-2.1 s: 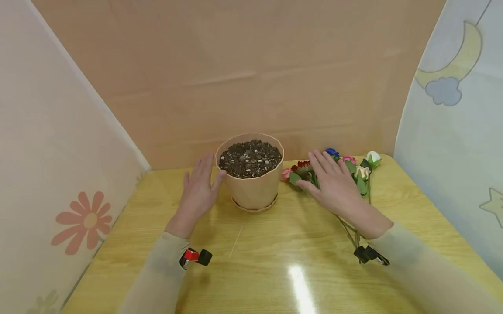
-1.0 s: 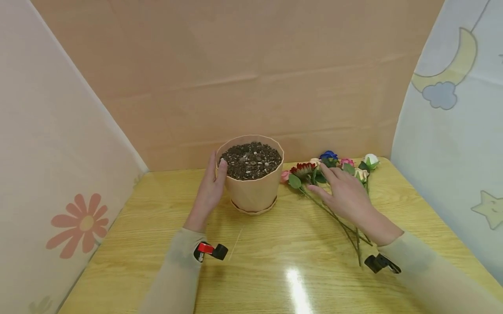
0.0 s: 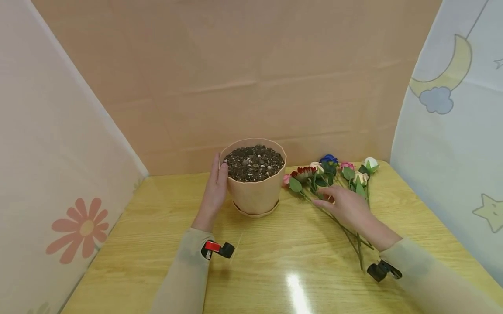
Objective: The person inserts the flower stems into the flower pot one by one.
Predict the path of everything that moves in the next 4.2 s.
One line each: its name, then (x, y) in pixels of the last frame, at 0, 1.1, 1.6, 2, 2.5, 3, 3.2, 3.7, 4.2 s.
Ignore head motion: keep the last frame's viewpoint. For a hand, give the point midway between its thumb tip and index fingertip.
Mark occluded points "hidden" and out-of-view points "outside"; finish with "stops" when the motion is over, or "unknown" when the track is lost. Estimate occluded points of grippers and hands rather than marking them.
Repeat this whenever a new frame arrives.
pink rose with stem: (313, 202) (313, 202) (310, 204) (314, 204) (316, 198) (320, 187) (321, 176) (317, 144) (312, 108)
right hand: (320, 200) (322, 213) (326, 213) (329, 208) (329, 202) (330, 187) (331, 178) (328, 152) (319, 122)

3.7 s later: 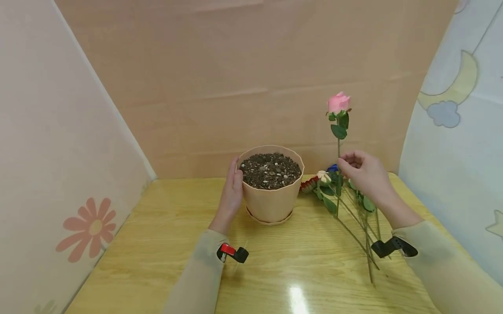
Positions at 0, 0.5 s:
pink rose with stem: (339, 150) (336, 113)
right hand: (344, 161) (337, 130)

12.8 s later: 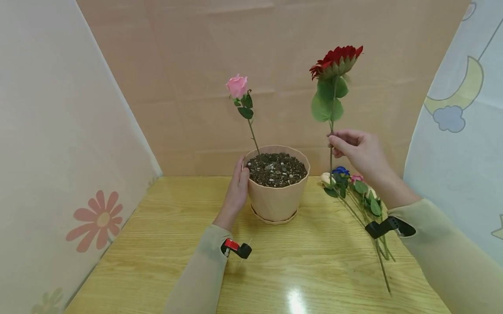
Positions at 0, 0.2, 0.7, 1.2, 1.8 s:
red gerbera with stem: (332, 113) (328, 103) (316, 95) (305, 100) (299, 107)
right hand: (334, 137) (329, 128) (312, 120) (303, 123) (297, 131)

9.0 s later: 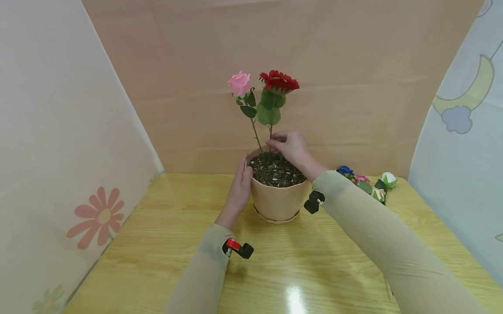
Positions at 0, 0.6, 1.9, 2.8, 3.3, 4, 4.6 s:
right hand: (271, 140) (281, 134) (359, 165) (363, 196) (362, 202) (360, 206) (358, 208)

